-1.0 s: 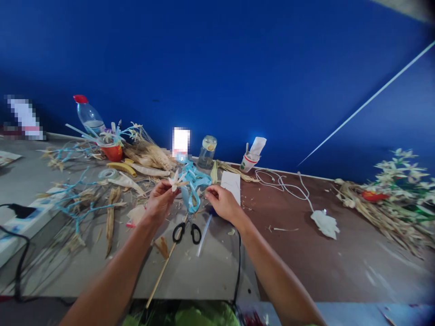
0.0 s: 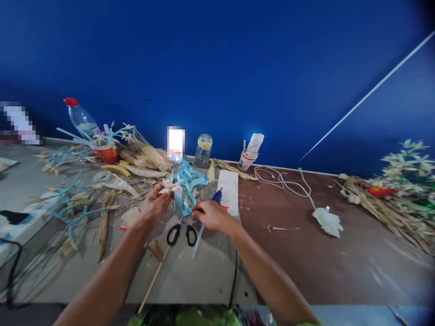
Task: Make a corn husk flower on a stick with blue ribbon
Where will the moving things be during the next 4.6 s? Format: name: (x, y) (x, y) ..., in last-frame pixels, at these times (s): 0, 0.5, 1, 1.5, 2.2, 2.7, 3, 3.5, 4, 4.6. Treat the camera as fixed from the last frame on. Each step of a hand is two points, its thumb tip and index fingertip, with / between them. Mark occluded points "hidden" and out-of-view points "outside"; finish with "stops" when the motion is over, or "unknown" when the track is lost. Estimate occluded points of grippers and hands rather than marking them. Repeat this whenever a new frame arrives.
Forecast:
corn husk flower: (169, 187) (170, 191) (169, 189) (180, 196) (188, 209) (186, 210) (171, 205) (181, 214) (181, 211) (179, 209)
light blue ribbon: (187, 184) (187, 184) (187, 184) (185, 180) (184, 179) (183, 179) (183, 178) (184, 172) (191, 175) (188, 176)
white ribbon spool: hidden hidden hidden (169, 188) (169, 188) (169, 188) (169, 188) (167, 183) (171, 171) (171, 172)
left hand: (172, 191)/(170, 188) (173, 191)/(174, 192) (174, 192)/(174, 192) (179, 200)/(178, 200) (184, 209)/(186, 210) (183, 211)/(185, 209) (173, 206)/(173, 205) (177, 213)/(182, 214) (177, 212)/(182, 210) (177, 209)/(179, 207)
right hand: (194, 213)/(191, 216) (189, 237)/(188, 239) (194, 232)/(194, 235) (192, 196)/(194, 204) (186, 179)/(184, 177) (184, 174)/(181, 173) (187, 177)/(183, 178) (171, 185)/(171, 183) (173, 175)/(175, 173) (199, 160)/(200, 157)

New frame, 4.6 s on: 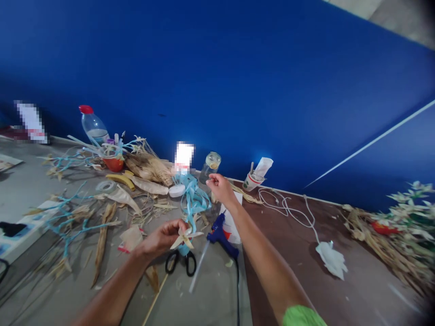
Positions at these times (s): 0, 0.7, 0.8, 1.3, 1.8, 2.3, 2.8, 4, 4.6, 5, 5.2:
corn husk flower: (184, 238) (175, 216) (174, 216) (169, 213) (172, 213) (174, 213) (175, 212) (173, 216) (170, 209) (178, 217) (185, 223)
wooden stick: (156, 299) (156, 299) (156, 299) (156, 299) (156, 299) (156, 299) outside (215, 219) (187, 258) (183, 263) (203, 262)
left hand: (183, 239)/(184, 235) (176, 223)/(172, 217) (175, 222)/(171, 215) (169, 222)/(165, 216) (172, 221)/(168, 215) (175, 222)/(170, 215) (173, 221)/(171, 212) (174, 221)/(170, 215) (172, 218)/(168, 213) (179, 225)/(175, 219) (183, 228)/(180, 224)
right hand: (207, 181)/(208, 176) (215, 191)/(213, 192) (213, 192)/(211, 193) (194, 207)/(190, 205) (199, 217)/(195, 220) (198, 229)/(196, 231) (159, 305)/(162, 305) (213, 262)/(206, 207) (190, 274)/(175, 247) (196, 211)/(191, 216) (183, 211)/(182, 218)

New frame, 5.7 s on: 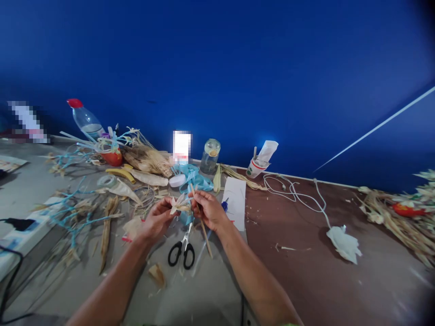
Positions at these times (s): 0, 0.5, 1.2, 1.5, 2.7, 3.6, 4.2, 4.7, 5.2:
corn husk flower: (178, 206) (180, 206) (185, 212) (187, 213) (183, 211) (180, 209) (175, 204) (181, 212) (183, 217)
wooden stick: (203, 226) (209, 220) hidden hidden hidden (227, 244) (223, 234) (224, 231) hidden
left hand: (177, 210)/(173, 206) (178, 211)/(175, 207) (185, 215)/(182, 213) (185, 215)/(182, 213) (181, 215)/(177, 213) (180, 211)/(176, 208) (174, 210)/(171, 208) (179, 217)/(177, 211) (182, 220)/(180, 215)
right hand: (193, 194)/(191, 195) (190, 201)/(186, 203) (189, 208)/(186, 216) (188, 207)/(191, 219) (194, 201)/(194, 214) (186, 204)/(194, 221) (199, 194)/(195, 202) (193, 202)/(192, 215) (189, 209)/(195, 225)

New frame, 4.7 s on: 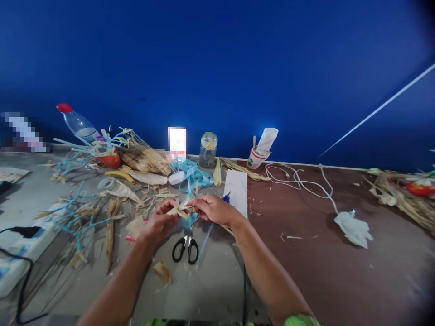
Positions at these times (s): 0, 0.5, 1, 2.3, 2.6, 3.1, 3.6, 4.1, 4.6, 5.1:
corn husk flower: (180, 210) (183, 215) (182, 219) (176, 202) (175, 199) (177, 198) (175, 196) (175, 196) (169, 194) (171, 194)
wooden stick: (224, 226) hidden hidden (198, 236) (202, 247) (200, 243) (199, 243) (198, 243) (196, 237) (196, 239)
blue hot glue gun: (226, 199) (226, 199) (226, 199) (226, 199) (226, 199) (226, 199) (226, 199) (226, 199) (222, 210) (220, 216)
left hand: (178, 215)/(176, 209) (182, 218)/(180, 213) (180, 219)/(180, 217) (175, 209)/(171, 205) (176, 206)/(172, 201) (179, 206)/(177, 201) (177, 203)/(177, 201) (176, 202)/(176, 202) (171, 197)/(171, 202) (171, 198)/(169, 203)
right hand: (191, 199)/(192, 212) (187, 206)/(195, 221) (187, 209)/(196, 232) (185, 205)/(182, 197) (177, 209)/(180, 199) (182, 205)/(180, 206) (183, 203)/(178, 210) (182, 205)/(177, 211) (198, 203)/(198, 196) (225, 225)/(229, 214)

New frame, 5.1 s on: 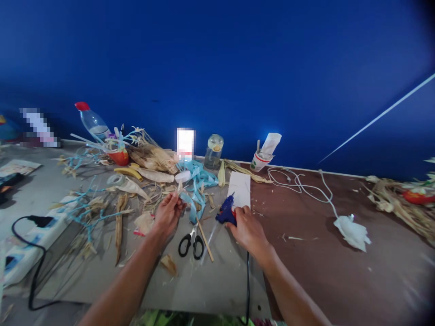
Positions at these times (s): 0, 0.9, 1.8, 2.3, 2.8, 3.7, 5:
wooden stick: (203, 234) (189, 230) (189, 236) stops
blue hot glue gun: (227, 213) (239, 193) (202, 204) (201, 204) (202, 205) (203, 206) (200, 211)
right hand: (230, 223)/(233, 212) (239, 204)/(227, 201) (200, 215)/(199, 213) (199, 217)/(202, 219) (199, 218)/(202, 220) (199, 219)/(203, 221) (196, 226)/(201, 223)

